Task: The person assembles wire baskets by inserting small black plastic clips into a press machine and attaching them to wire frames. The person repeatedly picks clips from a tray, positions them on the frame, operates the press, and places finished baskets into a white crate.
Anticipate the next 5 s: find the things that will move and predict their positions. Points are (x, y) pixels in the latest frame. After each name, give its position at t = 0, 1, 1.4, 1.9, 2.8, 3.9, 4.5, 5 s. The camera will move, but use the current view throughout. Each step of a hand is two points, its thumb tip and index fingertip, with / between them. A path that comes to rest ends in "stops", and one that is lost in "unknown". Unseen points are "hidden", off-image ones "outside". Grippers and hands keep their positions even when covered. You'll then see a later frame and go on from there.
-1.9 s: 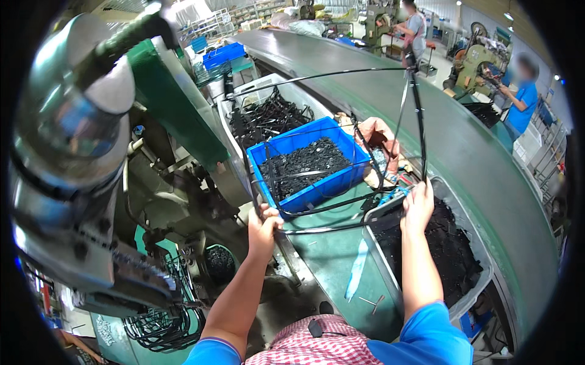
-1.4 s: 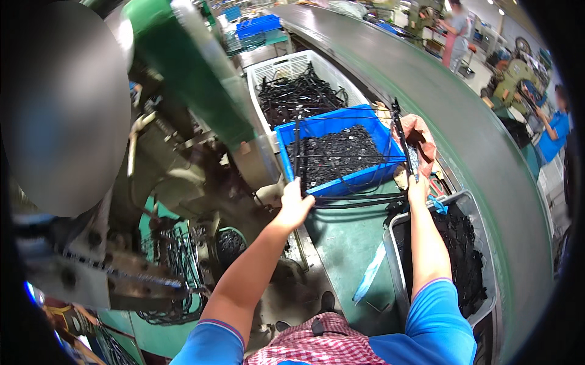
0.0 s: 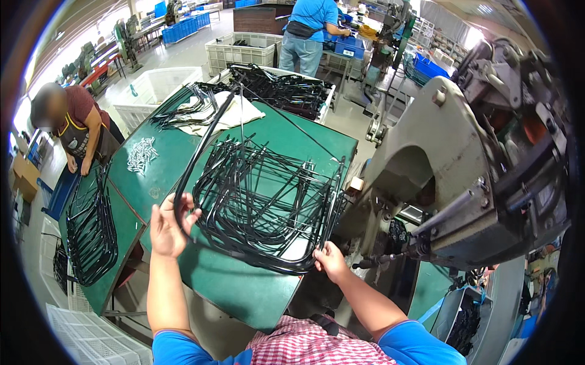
black wire basket frame: (261, 182) (367, 320) (360, 309) (350, 307) (348, 303) (347, 305) (342, 300) (347, 295)
flat black clip plate: hidden hidden hidden hidden hidden (430, 278) (399, 251) (401, 254)
left hand: (158, 203)/(187, 188) (367, 359)/(360, 321) (362, 342)/(358, 307) (350, 334)/(344, 305) (342, 328)/(333, 300) (346, 324)/(342, 300) (340, 320)/(343, 298) (339, 319)/(343, 298)
right hand: (315, 250)/(317, 249) (387, 226)/(389, 219) (402, 244)/(403, 237) (376, 252)/(379, 243) (434, 329)/(442, 329) (433, 284)/(432, 282) (416, 247)/(410, 245) (402, 253)/(404, 246)

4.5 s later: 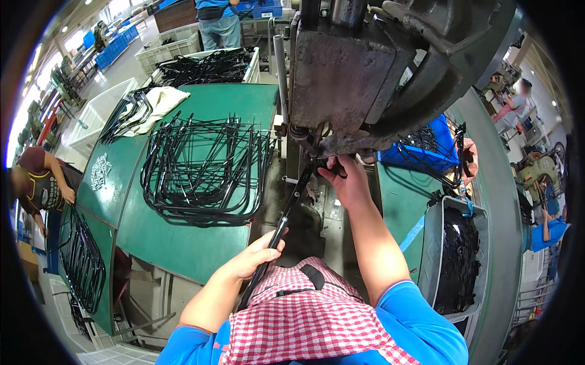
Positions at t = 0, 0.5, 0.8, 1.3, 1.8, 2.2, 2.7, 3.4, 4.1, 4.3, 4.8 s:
black wire basket frame: (280, 233) (286, 227) (285, 226) (286, 227) (284, 228) (284, 244) (309, 297) (317, 268) (278, 228) (280, 228) (286, 224)
flat black clip plate: (327, 166) (329, 168) (327, 167) (312, 166) (311, 170) (320, 173) (191, 325) hidden hidden hidden hidden
left hand: (278, 254)/(287, 233) (279, 253)/(288, 233) (282, 252)/(290, 232) (284, 250)/(292, 229) (283, 252)/(291, 232) (273, 282)/(289, 254) (237, 361)/(272, 343) (326, 292)/(313, 254) (270, 266)/(279, 240) stops
right hand: (344, 156)/(338, 157) (330, 167)/(331, 160) (323, 169)/(327, 163) (310, 174)/(314, 159) (307, 184)/(314, 158) (334, 202)/(345, 182) (414, 233)/(373, 230) (316, 230)/(309, 234) (290, 191)/(279, 200) (292, 198)/(280, 206) (330, 161)/(331, 155)

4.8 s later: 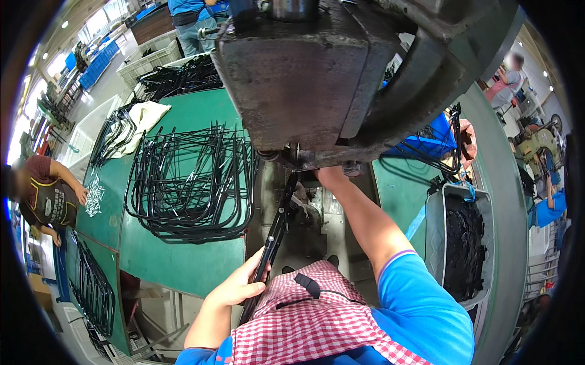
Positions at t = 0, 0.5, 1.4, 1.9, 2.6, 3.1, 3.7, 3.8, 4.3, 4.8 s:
black wire basket frame: (276, 237) (273, 237) (279, 250) (301, 265) (299, 265) (277, 252) (266, 245) (266, 243) (269, 249) (267, 250)
flat black clip plate: hidden hidden hidden hidden hidden (340, 193) (305, 179) (297, 177) stops
left hand: (266, 285)/(272, 255) (263, 284)/(269, 253) (261, 281)/(257, 239) (268, 275)/(272, 240) (281, 283)/(273, 241) (263, 283)/(271, 248) (256, 282)/(271, 249) (257, 283)/(271, 251) (266, 286)/(275, 256) (258, 286)/(271, 255)
right hand: (319, 160)/(320, 153) (316, 157)/(317, 149) (387, 216)/(405, 197) (446, 271)/(455, 257) (460, 258)/(462, 251) (357, 196)/(361, 189) (314, 160)/(315, 147) (308, 157)/(307, 145) (322, 162)/(321, 153) (341, 203)/(336, 197)

